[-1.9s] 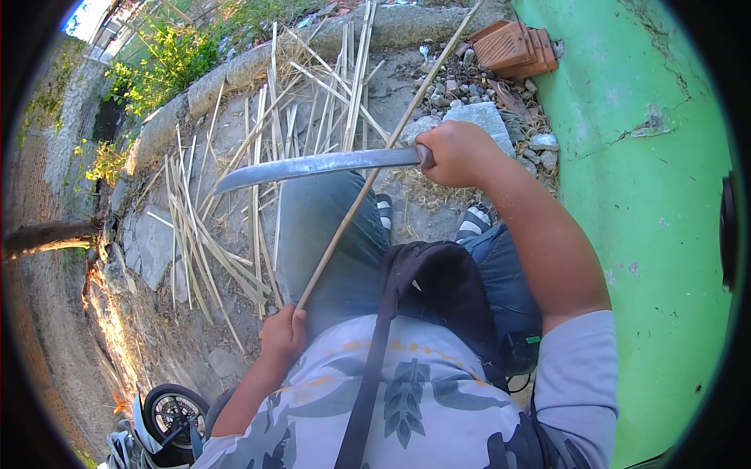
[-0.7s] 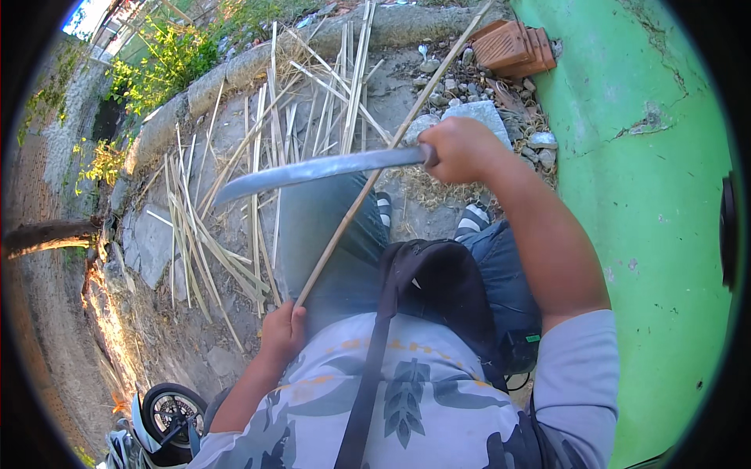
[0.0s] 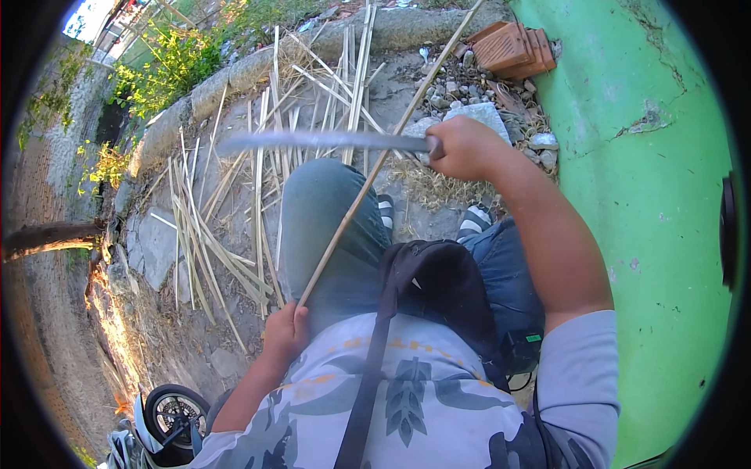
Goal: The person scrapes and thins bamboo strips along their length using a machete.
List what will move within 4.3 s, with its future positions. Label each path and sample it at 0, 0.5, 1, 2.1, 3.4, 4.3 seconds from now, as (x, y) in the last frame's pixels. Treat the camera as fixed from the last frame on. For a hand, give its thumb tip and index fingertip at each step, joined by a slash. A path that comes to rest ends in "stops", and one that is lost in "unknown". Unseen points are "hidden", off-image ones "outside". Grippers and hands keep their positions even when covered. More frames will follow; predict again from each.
machete with dark handle: (338, 140) (345, 148) (349, 132) (353, 123) (370, 88) (372, 99)
thin tan bamboo strip: (383, 157) (384, 162) (386, 157) (388, 155) (388, 144) (388, 142)
right hand: (438, 148)/(442, 146) (442, 144)/(445, 142) (443, 147)/(447, 149) (443, 146)/(445, 144) (453, 131)/(453, 127) (456, 131)/(457, 126)

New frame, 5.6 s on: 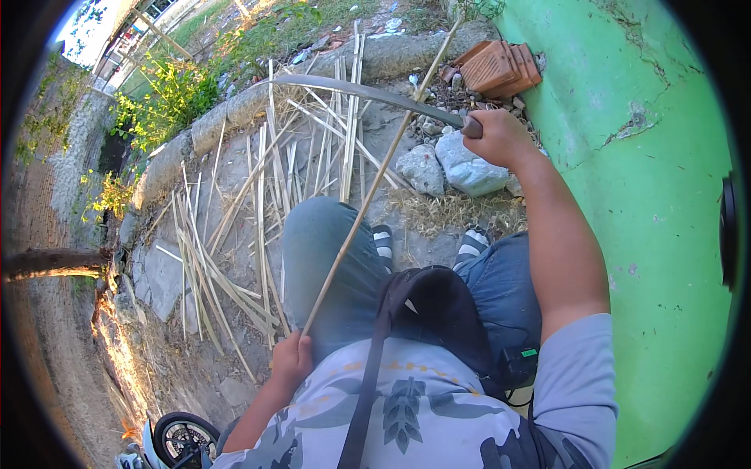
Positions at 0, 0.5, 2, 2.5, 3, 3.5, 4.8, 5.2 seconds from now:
machete with dark handle: (381, 96) (387, 85) (402, 84) (403, 98) (412, 94) (413, 99) (479, 67) (493, 67)
thin tan bamboo strip: (381, 171) (381, 172) (370, 179) (377, 184) (385, 187) (390, 185) (387, 197) (396, 186)
left hand: (307, 337)/(304, 345) (308, 337)/(303, 347) (280, 352)/(278, 366) (293, 352)/(291, 365) (283, 340)/(280, 353) (280, 328)/(275, 340) (279, 322)/(276, 335) (279, 321)/(277, 334)
right hand: (466, 139)/(471, 133) (468, 135)/(472, 129) (481, 133)/(486, 125) (482, 136)/(484, 128) (491, 135)/(492, 126) (493, 135)/(494, 124) (514, 129)/(522, 126) (519, 136)/(524, 129)

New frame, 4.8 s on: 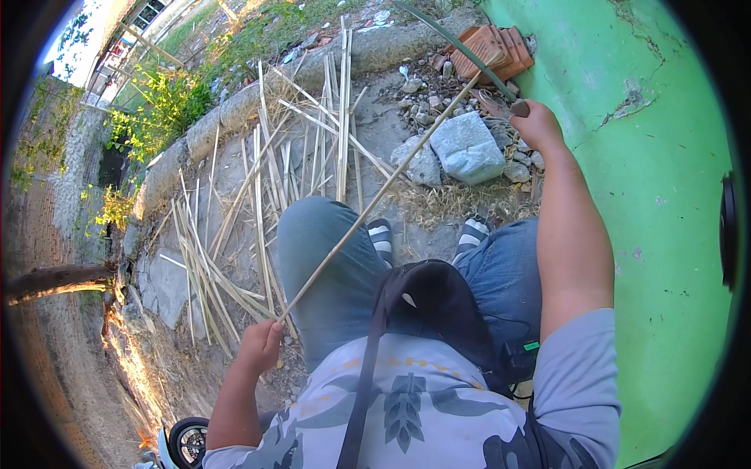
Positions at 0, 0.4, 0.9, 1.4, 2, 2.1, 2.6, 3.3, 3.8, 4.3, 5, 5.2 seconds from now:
machete with dark handle: (467, 53) (482, 51) (493, 51) (488, 51) (519, 52) (519, 47) (512, 40) (532, 56) (545, 66) (553, 75) (574, 71) (576, 72)
thin tan bamboo strip: (381, 191) (388, 180) (389, 178) (382, 172) (380, 161) (376, 154) (362, 145) (240, 243) (195, 235) stops
left hand: (280, 323)/(279, 335) (281, 322)/(280, 335) (280, 321)/(277, 334) (280, 321)/(277, 334) (284, 318)/(282, 329) (286, 314)/(286, 323) (280, 288)/(290, 309) (234, 313)/(242, 312) (191, 278)/(183, 279) (312, 283)/(305, 285) (331, 288)/(320, 290) (322, 283)/(316, 286)
right hand: (508, 114)/(516, 110) (514, 121)/(518, 113) (519, 115)/(524, 110) (516, 111)/(519, 101) (522, 107)/(528, 108) (521, 103)/(527, 105) (513, 96)/(518, 91) (527, 111)/(534, 119) (541, 119)/(549, 126) (547, 124)/(552, 130) (561, 115)/(567, 123) (563, 114)/(571, 124)

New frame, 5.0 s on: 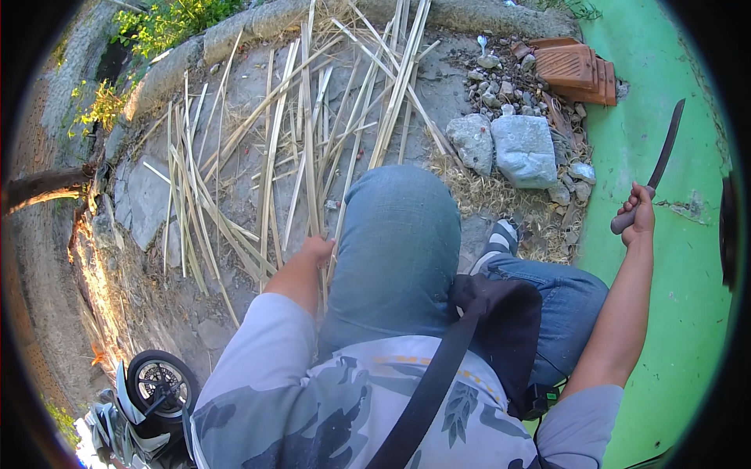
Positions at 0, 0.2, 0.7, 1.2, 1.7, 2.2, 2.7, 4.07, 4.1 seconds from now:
machete with dark handle: (664, 156) (666, 158) (664, 151) (661, 148) (654, 143) (652, 142) (648, 143) (620, 115) (616, 112)
pale bamboo strip: (304, 158) (304, 158) (304, 158) (304, 158) (308, 140) (286, 154) (262, 168) (437, 110) (449, 112)
left hand: (335, 242)/(321, 239) (329, 236)/(320, 236) (304, 240)/(293, 233) (336, 245)/(324, 241) (307, 249)/(307, 232) (268, 231)/(267, 241) (202, 279)/(210, 290) (305, 313)/(307, 332) (308, 313)/(310, 332)
right hand: (635, 182)/(636, 190) (637, 182)/(639, 193) (634, 178)/(634, 187) (633, 179)/(634, 187) (628, 175)/(628, 183) (624, 169)/(624, 178) (620, 161)/(621, 172) (613, 164)/(611, 163) (608, 166)/(607, 164)

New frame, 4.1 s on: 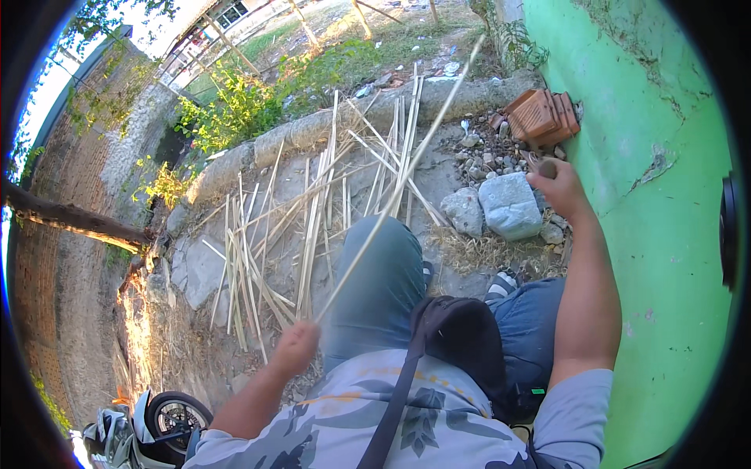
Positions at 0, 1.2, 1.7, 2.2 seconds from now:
machete with dark handle: (524, 127) (391, 215) (411, 190) (404, 191)
pale bamboo strip: (402, 179) (433, 200) stops
left hand: (312, 324)/(313, 342) (339, 340)/(340, 348) stops
right hand: (535, 172)/(540, 172) (472, 226)/(476, 219) (482, 218)/(484, 214) (483, 218)/(484, 214)

